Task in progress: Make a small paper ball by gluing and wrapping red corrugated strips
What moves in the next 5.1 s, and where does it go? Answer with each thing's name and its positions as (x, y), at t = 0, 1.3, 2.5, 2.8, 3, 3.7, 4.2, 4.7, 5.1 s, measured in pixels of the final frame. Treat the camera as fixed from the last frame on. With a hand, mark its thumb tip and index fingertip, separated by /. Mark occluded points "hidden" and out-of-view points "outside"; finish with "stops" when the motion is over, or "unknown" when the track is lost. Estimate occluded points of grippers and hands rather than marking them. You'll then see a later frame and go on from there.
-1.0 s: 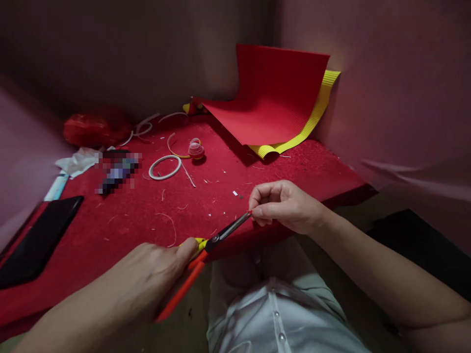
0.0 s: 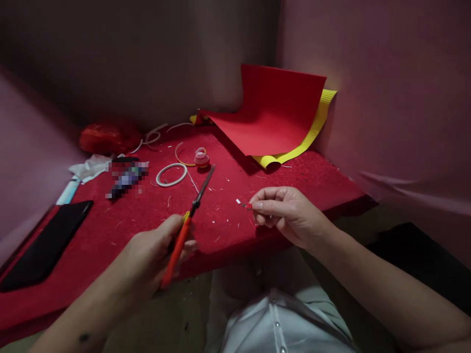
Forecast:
scissors with red and yellow handles: (188, 218) (173, 146) (163, 136) (166, 136) (158, 135) (203, 173) (205, 175) (206, 177) (193, 164)
small red paper strip: (248, 206) (226, 191) (209, 171) (206, 174) (213, 160) (223, 142) (222, 145) stops
left hand: (190, 245)/(189, 242) (215, 181)/(208, 171) (204, 170)/(199, 165) (203, 167)/(197, 162) (198, 160)/(191, 161) (203, 191)/(198, 193) (205, 192)/(201, 195) (206, 195)/(201, 197) (198, 182)/(191, 186)
right hand: (251, 206)/(252, 208) (236, 175)/(240, 179) (214, 155)/(213, 157) (208, 175)/(211, 178) (215, 162)/(218, 163) (227, 144)/(230, 145) (226, 149)/(230, 148) (225, 150)/(229, 151) (226, 149)/(225, 145)

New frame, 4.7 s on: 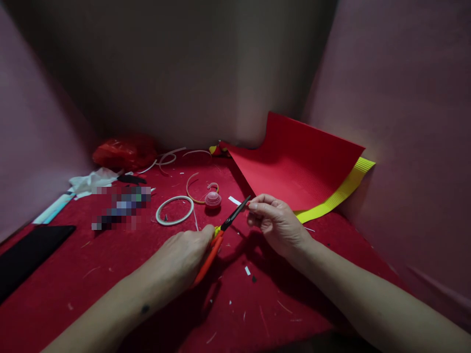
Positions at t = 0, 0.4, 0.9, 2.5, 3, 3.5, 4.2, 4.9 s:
scissors with red and yellow handles: (219, 233) (210, 217) (206, 207) (10, 213) (88, 274) (88, 280) (88, 290) (88, 290)
small red paper strip: (247, 205) (248, 201) (231, 237) hidden hidden hidden (244, 222) (229, 217)
left hand: (213, 251)/(206, 252) (208, 233)/(198, 237) (229, 234)/(220, 224) (67, 222)/(62, 225) (77, 307)/(66, 310) unknown
right hand: (249, 207)/(254, 208) (250, 205)/(250, 199) (232, 242)/(227, 204) (241, 218)/(250, 223) (247, 213)/(253, 221) (249, 216)/(252, 217) (245, 219)/(240, 220) (241, 230)/(226, 218)

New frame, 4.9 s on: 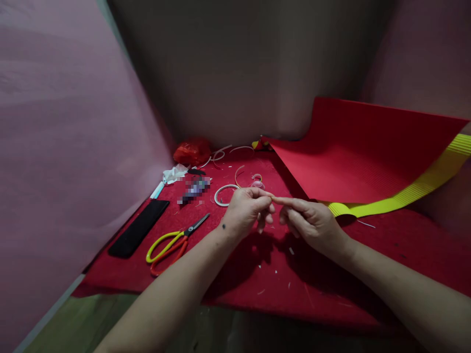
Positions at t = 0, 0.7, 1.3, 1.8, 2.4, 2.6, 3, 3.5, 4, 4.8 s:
scissors with red and yellow handles: (180, 237) (180, 237) (180, 237) (180, 237) (180, 237) (180, 237) (180, 237) (180, 237) (180, 237) (192, 233)
small red paper strip: (272, 198) (273, 198) hidden hidden (283, 214) (282, 212) (282, 207) stops
left hand: (274, 200)/(274, 203) (277, 200)/(275, 202) (267, 196)/(266, 202) (267, 202)/(267, 201) (284, 214)/(280, 215) (284, 213)/(281, 215) (283, 208)/(278, 212) (282, 205)/(278, 209) (254, 190)/(246, 200) (192, 243)/(193, 228)
right hand: (284, 210)/(270, 199) (287, 204)/(274, 202) (290, 228)/(287, 232) (287, 221)/(288, 225) (281, 207)/(286, 199) (280, 207)/(286, 199) (283, 205)/(285, 201) (281, 204)/(283, 205) (283, 206)/(286, 203) (282, 211)/(286, 209)

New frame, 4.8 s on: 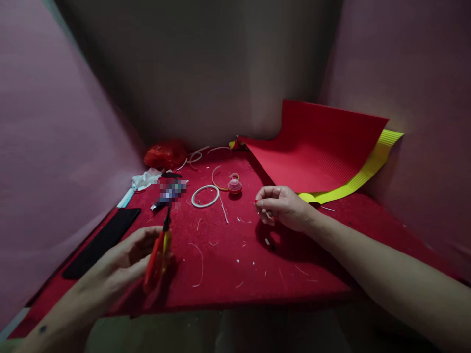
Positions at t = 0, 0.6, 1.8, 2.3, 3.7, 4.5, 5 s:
scissors with red and yellow handles: (163, 238) (214, 227) (233, 198) (232, 198) (238, 196) (245, 215) (246, 216)
small red paper strip: (255, 203) (256, 217) (251, 215) (251, 209) (252, 210) (265, 186) (264, 187)
left hand: (165, 249)/(167, 234) (225, 243)/(226, 219) (254, 210)/(243, 198) (253, 206)/(240, 194) (256, 207)/(244, 195) (248, 224)/(251, 211) (246, 224)/(253, 216)
right hand: (256, 207)/(259, 204) (259, 221)/(261, 219) (254, 218)/(253, 216) (250, 210)/(253, 211) (250, 210)/(255, 215) (267, 186)/(269, 187) (265, 188)/(268, 189)

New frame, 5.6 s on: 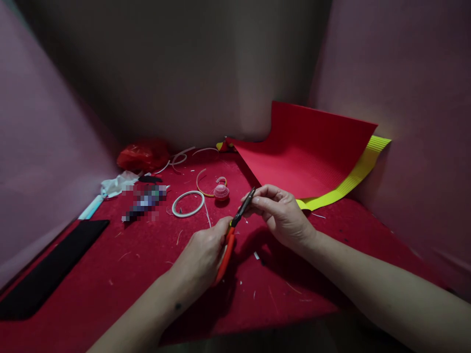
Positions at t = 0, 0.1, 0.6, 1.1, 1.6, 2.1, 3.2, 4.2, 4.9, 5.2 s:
scissors with red and yellow handles: (232, 228) (231, 228) (214, 204) (218, 205) (220, 206) (224, 208) (231, 222) (236, 225) (223, 222) (224, 231)
small red paper strip: (251, 199) (250, 199) (239, 216) (235, 224) (238, 225) (237, 226) (251, 197) (255, 195) (252, 198) (252, 203)
left hand: (233, 239)/(238, 234) (234, 238)/(237, 233) (240, 220)/(227, 198) (240, 224)/(230, 203) (243, 227)/(231, 210) (243, 227)/(234, 208) (241, 236)/(242, 223) (234, 238)/(241, 223) (230, 235)/(232, 226) (228, 243)/(235, 230)
right hand: (253, 199)/(257, 200) (252, 200)/(255, 200) (241, 217)/(243, 220) (238, 222)/(238, 224) (239, 223)/(244, 228) (240, 227)/(243, 227) (254, 197)/(254, 200) (255, 194)/(258, 196) (253, 199)/(254, 202) (253, 204)/(255, 206)

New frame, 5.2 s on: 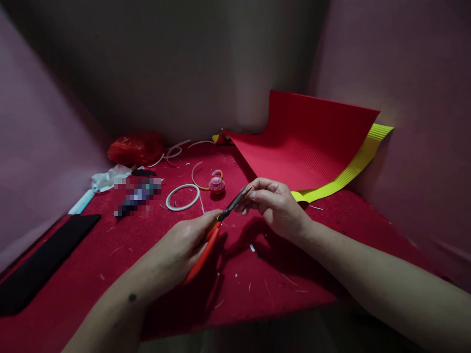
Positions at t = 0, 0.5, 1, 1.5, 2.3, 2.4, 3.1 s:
scissors with red and yellow handles: (218, 224) (216, 227) (217, 227) (216, 226) (209, 213) (206, 209) (210, 195)
small red paper strip: (247, 194) (247, 198) (247, 199) (244, 197) (243, 195) (244, 191) (230, 218)
left hand: (221, 235)/(230, 223) (216, 237)/(231, 222) (216, 236)/(231, 224) (221, 239)/(223, 238) (213, 225)/(212, 215) (218, 220)/(213, 208) (233, 215)/(222, 195)
right hand: (248, 196)/(250, 197) (247, 201)/(249, 200) (246, 202)/(249, 201) (246, 199)/(249, 199) (245, 196)/(249, 197) (246, 193)/(249, 194) (230, 222)/(234, 224)

